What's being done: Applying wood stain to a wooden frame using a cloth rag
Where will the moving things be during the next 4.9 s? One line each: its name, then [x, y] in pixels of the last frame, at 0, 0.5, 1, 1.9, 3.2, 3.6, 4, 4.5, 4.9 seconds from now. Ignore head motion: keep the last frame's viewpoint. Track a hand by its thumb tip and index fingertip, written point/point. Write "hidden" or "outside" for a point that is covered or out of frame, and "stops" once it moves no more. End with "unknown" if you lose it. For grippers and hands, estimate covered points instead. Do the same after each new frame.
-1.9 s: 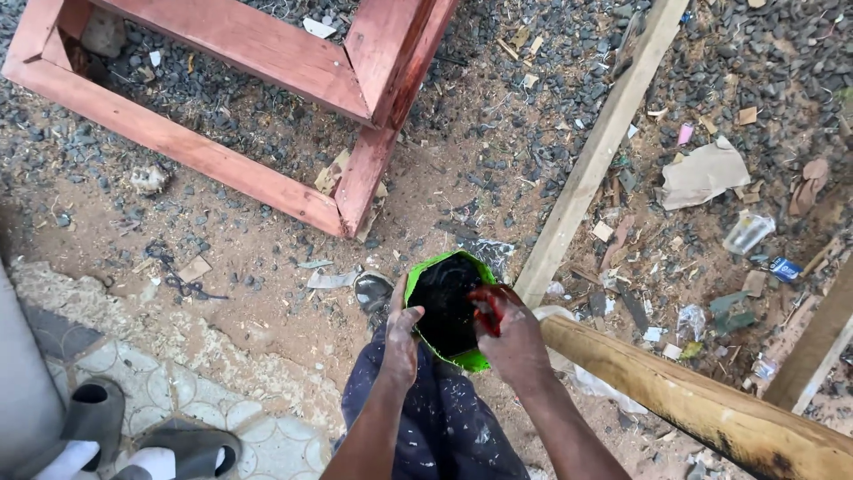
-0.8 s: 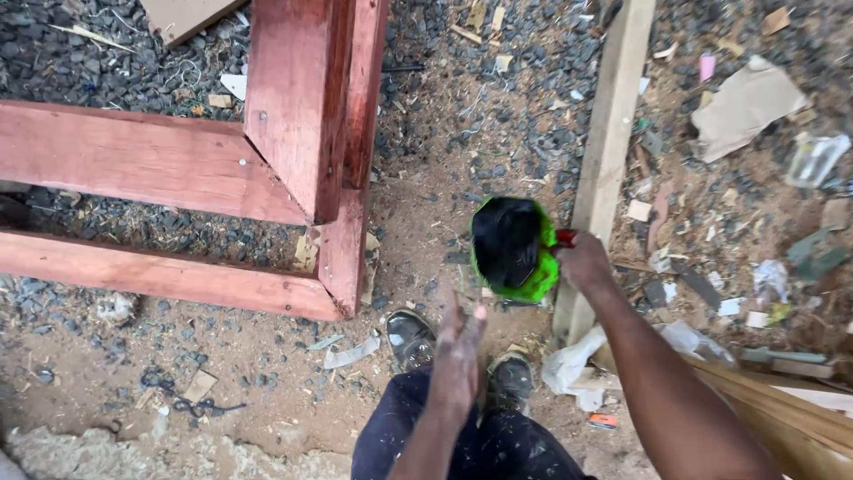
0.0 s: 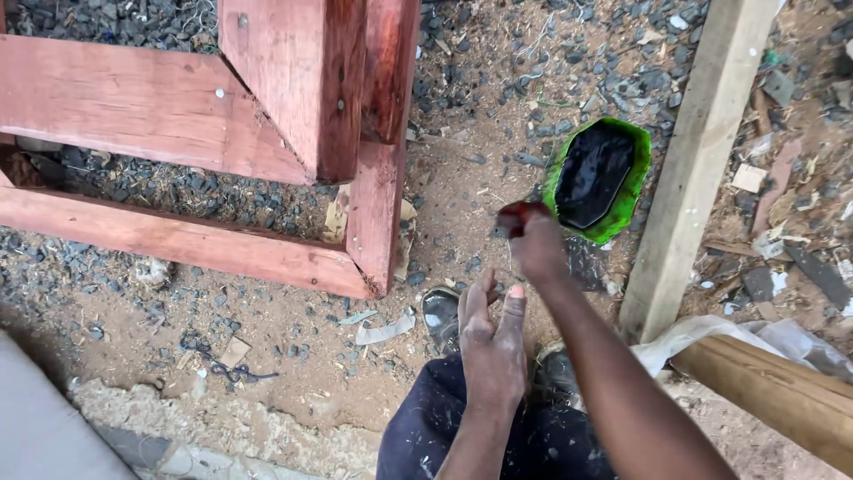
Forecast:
green cut plastic stain container: [597, 180] [597, 180] [597, 180] [597, 180] outside outside stops
red stain-soaked rag: [517, 217] [415, 282] [410, 289] [510, 145] [713, 13] outside outside [430, 71] [409, 159]
left hand: [517, 292]/[492, 272] [426, 269]/[410, 260] [344, 251]/[343, 249] [458, 252]/[452, 231] [625, 43]/[606, 52] outside [535, 1]/[497, 33] [446, 35]/[432, 65] [444, 22]/[430, 46]
right hand: [508, 234]/[504, 230] [403, 224]/[401, 218] [400, 283]/[398, 283] [502, 154]/[505, 125] [695, 24]/[686, 20] outside outside [432, 54]/[417, 70] [418, 160]/[417, 156]

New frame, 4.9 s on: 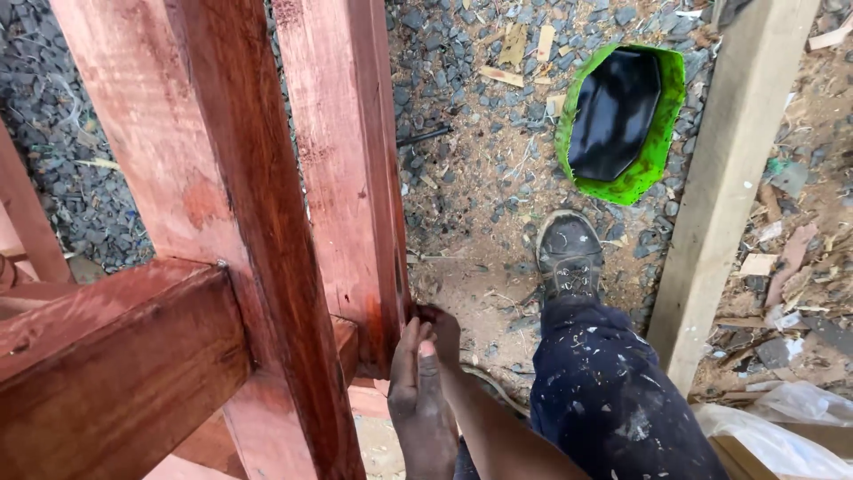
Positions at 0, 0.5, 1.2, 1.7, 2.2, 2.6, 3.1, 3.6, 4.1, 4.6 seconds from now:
green cut plastic stain container: [621, 123] [621, 123] [621, 123] [621, 123] [624, 118] [689, 50] outside outside outside outside
red stain-soaked rag: [417, 313] [424, 303] [439, 251] [676, 135] [690, 151] [790, 98] outside outside outside outside
left hand: [423, 346]/[416, 321] [421, 358]/[418, 342] [458, 298]/[442, 277] [569, 254]/[481, 218] [519, 186]/[405, 184] [572, 205]/[419, 226] [563, 58]/[435, 130] outside [696, 16]/[587, 36] outside/[551, 20]
right hand: [426, 310]/[425, 310] [418, 314]/[413, 312] [434, 242]/[424, 246] [678, 159]/[690, 147] [685, 169]/[681, 170] [798, 102]/[758, 89] outside outside outside outside

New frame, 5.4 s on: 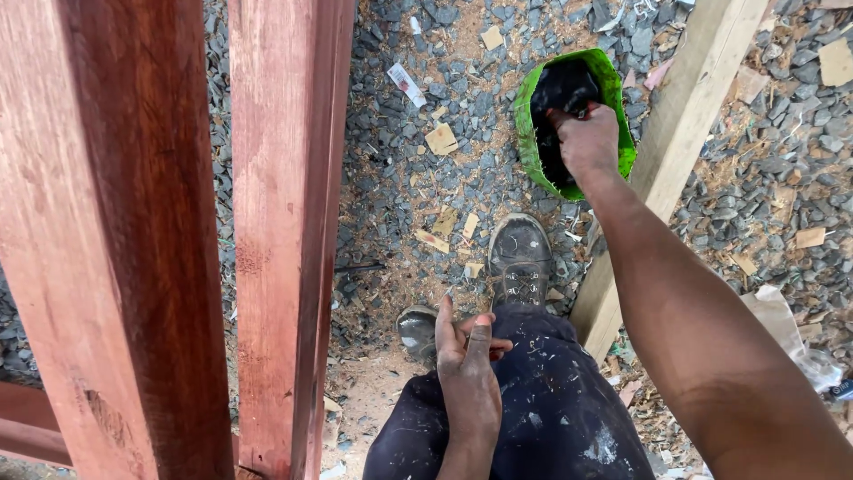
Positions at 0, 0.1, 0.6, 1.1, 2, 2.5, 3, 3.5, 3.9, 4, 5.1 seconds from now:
red stain-soaked rag: [570, 107] [571, 108] [572, 110] [566, 112] [575, 135] [583, 119] [370, 214] [342, 237] [335, 295] [335, 300] [351, 130]
left hand: [479, 321]/[439, 300] [479, 320]/[441, 299] [481, 317]/[445, 296] [476, 315]/[444, 295] [461, 319]/[432, 300] [446, 324]/[418, 308] [350, 362]/[354, 352] [325, 367]/[328, 351] [301, 350]/[310, 336] [298, 350]/[308, 336] [343, 273]/[346, 253]
right hand: [551, 121]/[569, 110] [550, 113]/[559, 110] [559, 128]/[555, 113] [585, 138]/[566, 105] [584, 165]/[585, 124] [570, 159]/[576, 110] [361, 217]/[353, 204] [338, 236]/[329, 233] [327, 285]/[326, 306] [333, 291]/[329, 294] [343, 131]/[335, 154]

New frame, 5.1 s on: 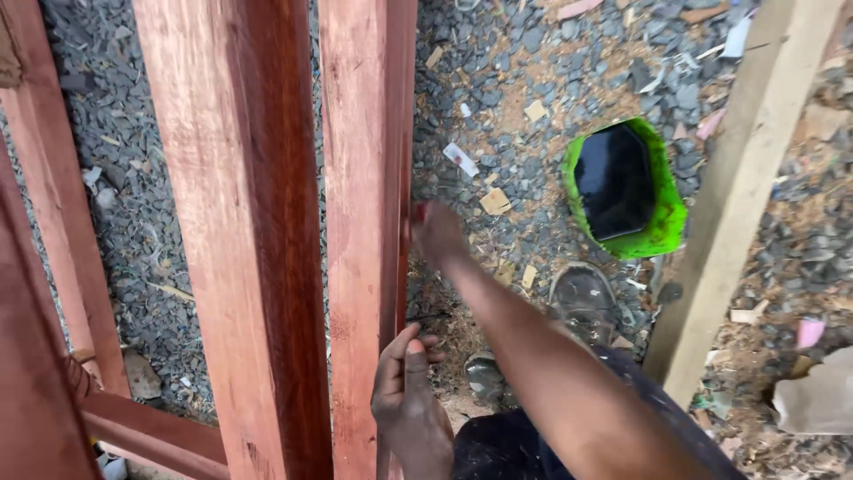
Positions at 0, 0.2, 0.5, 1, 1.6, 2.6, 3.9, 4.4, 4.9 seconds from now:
green cut plastic stain container: [624, 187] [624, 187] [624, 187] [620, 179] outside outside stops
red stain-soaked rag: [418, 216] [510, 254] [640, 210] [694, 197] outside outside outside outside outside
left hand: [417, 346]/[418, 327] [511, 348]/[501, 317] [622, 361]/[598, 324] [646, 313]/[614, 283] [586, 157]/[575, 153] [633, 40]/[618, 60] [661, 12]/[645, 41] [656, 11]/[643, 38] [653, 11]/[636, 41]
right hand: [413, 216]/[407, 237] [495, 258]/[493, 248] [640, 228]/[652, 223] [698, 222]/[692, 223] outside outside outside outside outside

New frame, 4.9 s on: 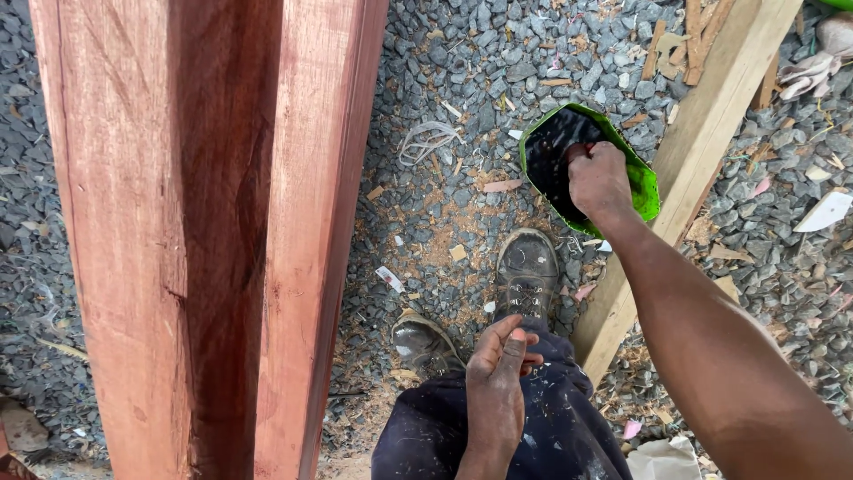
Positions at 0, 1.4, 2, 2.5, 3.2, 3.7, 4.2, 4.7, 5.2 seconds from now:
red stain-soaked rag: [577, 155] [469, 223] [341, 321] [354, 243] [363, 211] [386, 64] [367, 207] [359, 264] [605, 166]
left hand: [517, 337]/[513, 316] [440, 336]/[443, 316] [280, 339]/[287, 327] [280, 328]/[284, 316] [320, 259]/[326, 247] [336, 245]/[340, 232] [322, 239]/[328, 227] [355, 273]/[364, 261] [590, 319]/[602, 308]
right hand: [578, 159]/[574, 168] [467, 213]/[458, 195] [342, 322]/[332, 324] [346, 244]/[339, 262] [358, 203]/[355, 213] [382, 79]/[379, 80] [368, 215]/[362, 224] [378, 262]/[367, 276] [601, 179]/[604, 171]

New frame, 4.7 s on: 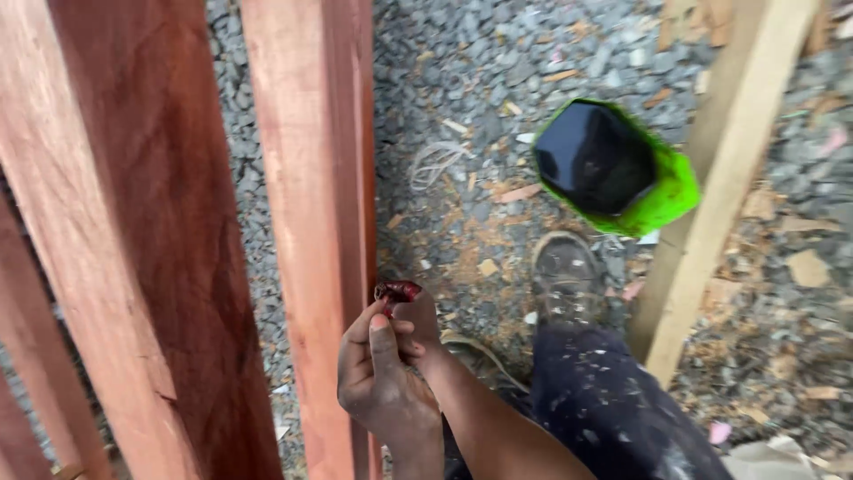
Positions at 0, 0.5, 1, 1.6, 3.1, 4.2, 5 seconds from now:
green cut plastic stain container: [613, 167] [613, 167] [634, 128] outside outside stops
red stain-soaked rag: [396, 292] [640, 155] [728, 122] outside outside outside outside
left hand: [378, 318]/[387, 304] [638, 352]/[651, 334] [761, 266]/[765, 252] outside outside outside outside
right hand: [414, 287]/[405, 304] [637, 171]/[640, 161] [732, 138]/[726, 155] outside outside outside outside

